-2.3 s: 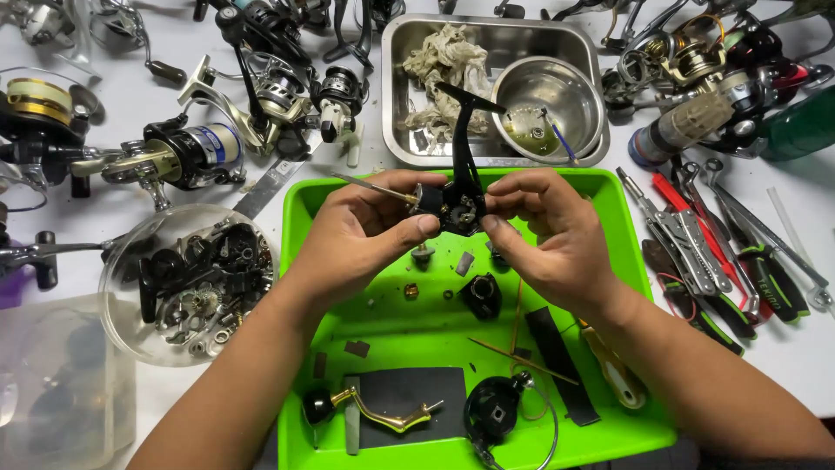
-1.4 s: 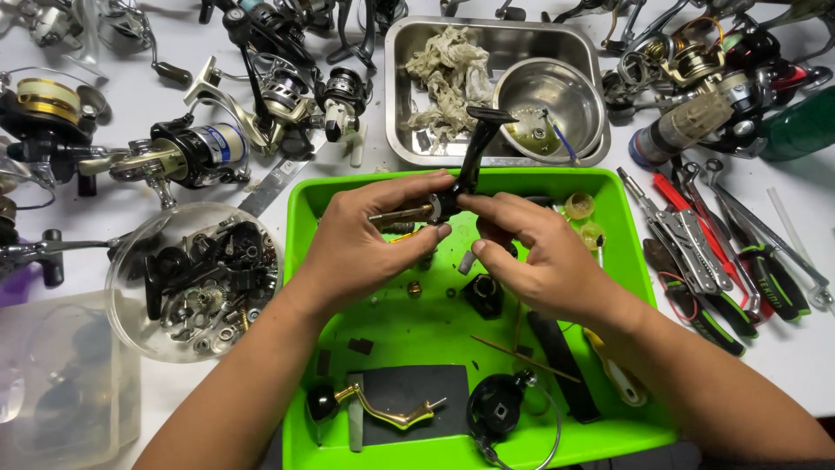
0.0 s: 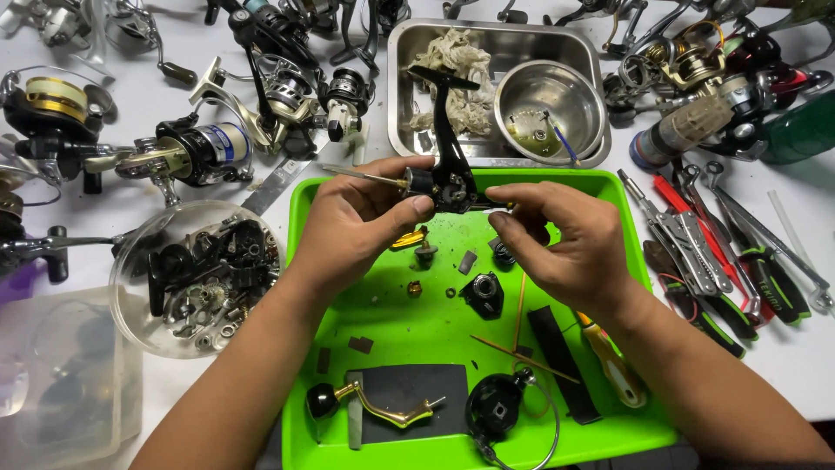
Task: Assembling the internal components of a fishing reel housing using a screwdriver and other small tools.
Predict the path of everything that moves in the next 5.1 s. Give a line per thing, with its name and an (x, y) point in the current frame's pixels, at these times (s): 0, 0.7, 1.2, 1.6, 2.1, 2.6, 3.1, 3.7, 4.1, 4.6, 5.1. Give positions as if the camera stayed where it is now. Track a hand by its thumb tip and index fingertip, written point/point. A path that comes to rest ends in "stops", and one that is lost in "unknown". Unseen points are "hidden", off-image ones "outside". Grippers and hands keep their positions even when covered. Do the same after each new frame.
black fishing reel body with shaft: (447, 176) (417, 147) (403, 138) (419, 149) (388, 131) (392, 132) (398, 136) (417, 160) (420, 167) (423, 161) (424, 158)
left hand: (429, 204)/(436, 167) (408, 184)/(399, 141) (394, 176)/(379, 130) (404, 181)/(399, 138) (373, 168)/(365, 126) (380, 173)/(372, 130) (389, 176)/(381, 132) (407, 190)/(409, 150) (417, 196)/(418, 163) (409, 189)/(410, 156) (405, 182)/(400, 198)
right hand: (493, 217)/(491, 194) (505, 199)/(505, 177) (490, 203)/(490, 175) (490, 203)/(493, 175) (476, 59)/(491, 51) (468, 60)/(462, 66) (441, 60)/(452, 45) (436, 186)/(433, 178) (433, 190)/(452, 187) (542, 83)/(543, 75) (547, 104)/(546, 93)

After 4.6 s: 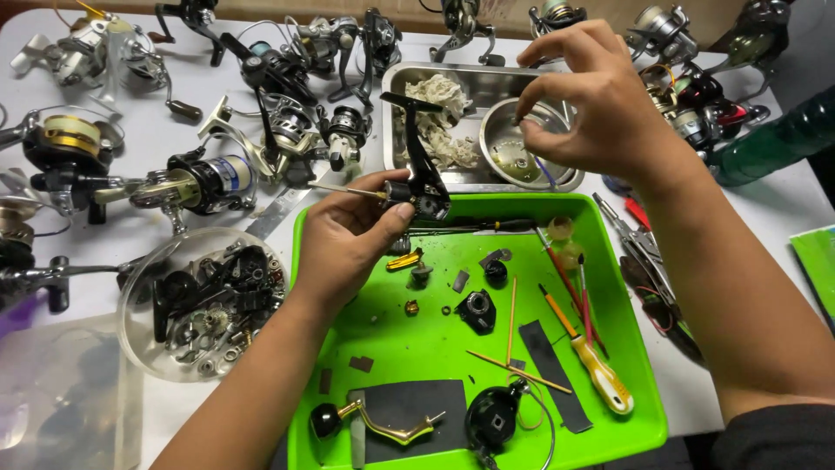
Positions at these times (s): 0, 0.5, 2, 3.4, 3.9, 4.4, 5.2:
black fishing reel body with shaft: (423, 187) (424, 184) (389, 176) (408, 185) (415, 190) (419, 194) (423, 199)
yellow and orange screwdriver: (587, 356) (587, 356) (585, 350) (505, 248) stops
left hand: (410, 212)/(410, 183) (407, 205)/(402, 220) (374, 189)/(360, 140) (403, 206)/(401, 158) (415, 212)/(414, 166) (428, 222)/(427, 175) (430, 231)/(432, 187)
right hand: (524, 118)/(524, 111) (528, 136)/(527, 126) (572, 319)/(568, 291) (498, 265)/(487, 223) stops

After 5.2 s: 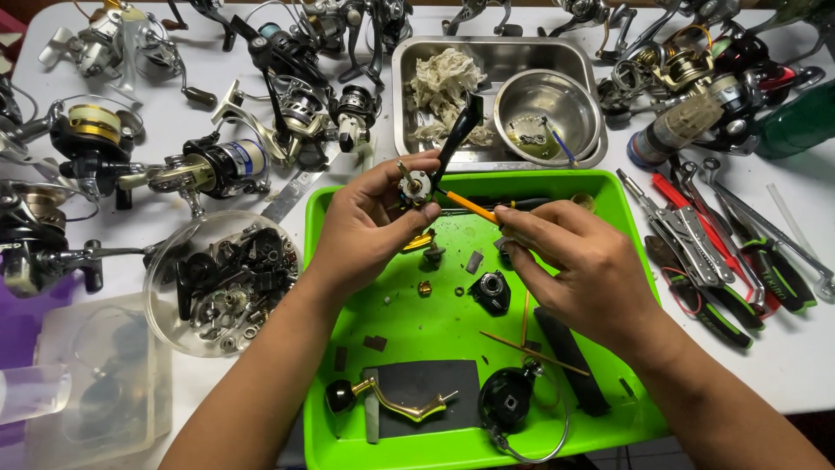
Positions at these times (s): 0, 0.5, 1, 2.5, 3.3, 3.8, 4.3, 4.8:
right hand: (507, 247)/(497, 209) (505, 252)/(491, 220) (510, 245)/(492, 220) (511, 239)/(501, 224) (506, 235)/(512, 205) (504, 235)/(500, 210) (513, 227)/(513, 218) (509, 228)/(518, 206)

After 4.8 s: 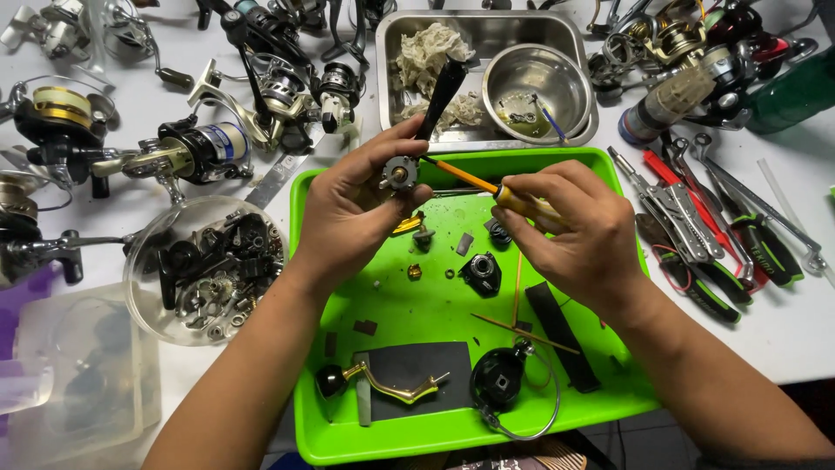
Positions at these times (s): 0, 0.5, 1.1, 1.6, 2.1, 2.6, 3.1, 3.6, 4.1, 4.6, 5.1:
black fishing reel body with shaft: (408, 163) (406, 162) (407, 158) (406, 157) (405, 152) (414, 158) (417, 163) (416, 164) (400, 148) stops
yellow and orange screwdriver: (509, 197) (505, 198) (509, 199) (509, 193) (503, 191) (510, 197) (510, 199) (509, 199) (555, 171) (586, 93) (624, 81)
left hand: (427, 194)/(424, 148) (425, 193)/(423, 147) (434, 198)/(421, 147) (425, 193)/(411, 144) (426, 188)/(417, 137) (428, 190)/(429, 142) (432, 193)/(432, 146) (429, 194)/(429, 149) (401, 167)/(397, 129) (392, 166)/(391, 128) (392, 164)/(391, 128)
right hand: (499, 207)/(508, 184) (501, 207)/(500, 177) (504, 205)/(500, 178) (509, 200)/(497, 179) (513, 204)/(498, 180) (502, 217)/(503, 166) (507, 212)/(497, 173) (501, 213)/(493, 178) (549, 182)/(543, 158) (570, 100)/(553, 79) (539, 107)/(534, 97)

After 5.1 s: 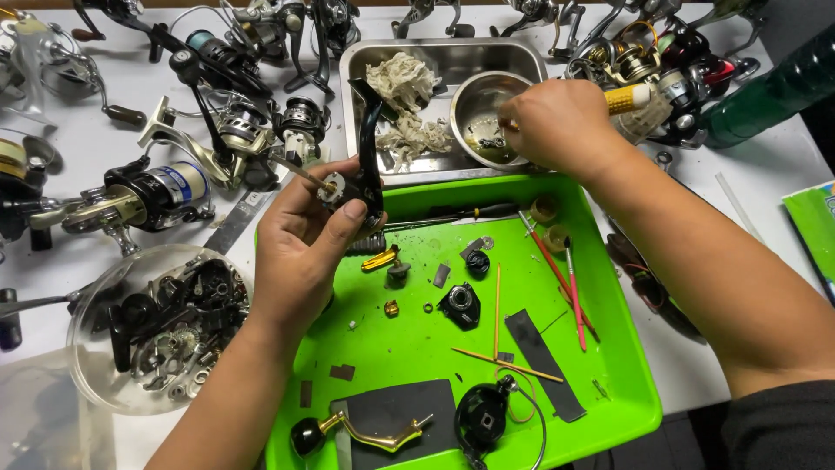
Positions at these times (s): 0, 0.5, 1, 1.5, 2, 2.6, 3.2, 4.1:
black fishing reel body with shaft: (364, 193) (361, 190) (354, 181) (340, 182) (370, 194) (375, 196) (355, 183) (347, 182)
yellow and orange screwdriver: (587, 104) (590, 101) (559, 75) (506, 199) (441, 200) (443, 211) (545, 109) (551, 115)
left hand: (360, 208)/(358, 168) (360, 208)/(358, 169) (339, 199)/(342, 166) (314, 191)/(322, 163) (360, 213)/(365, 177) (380, 223)/(378, 184) (339, 195)/(340, 163) (320, 186)/(330, 161)
right hand: (507, 131)/(502, 121) (503, 121)/(523, 136) (543, 82)/(518, 53) (495, 219)/(448, 151) (388, 206)/(401, 196) (393, 204)/(396, 194) (524, 121)/(519, 133) (539, 82)/(502, 67)

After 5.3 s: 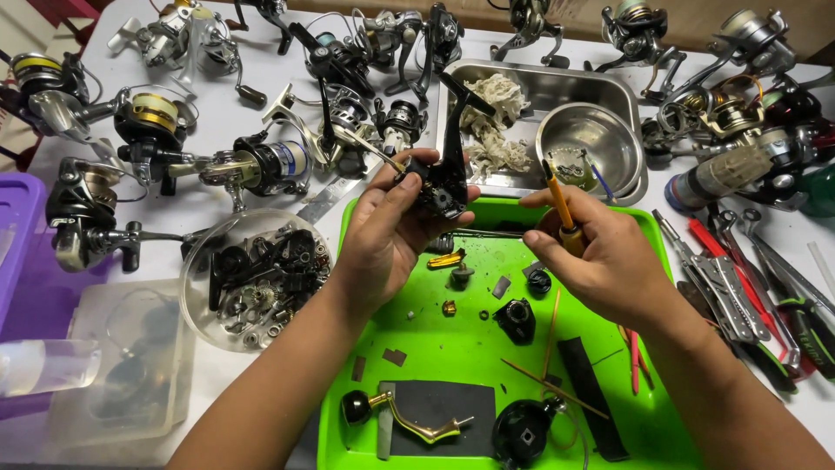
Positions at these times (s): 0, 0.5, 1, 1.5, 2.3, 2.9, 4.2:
black fishing reel body with shaft: (442, 183) (459, 194) (483, 212) (485, 217) (478, 212) (450, 190) (489, 292)
yellow and orange screwdriver: (568, 225) (573, 247) (535, 257) (529, 249) (534, 248) (599, 148) (623, 221)
left hand: (414, 181)/(433, 160) (440, 199)/(454, 171) (484, 243)/(491, 206) (489, 256)/(495, 212) (480, 243)/(486, 200) (434, 191)/(444, 169) (491, 273)/(513, 271)
right hand: (529, 239)/(523, 207) (523, 242)/(525, 228) (497, 249)/(495, 241) (484, 243)/(496, 235) (500, 244)/(503, 234) (580, 170)/(597, 175) (551, 236)/(548, 217)

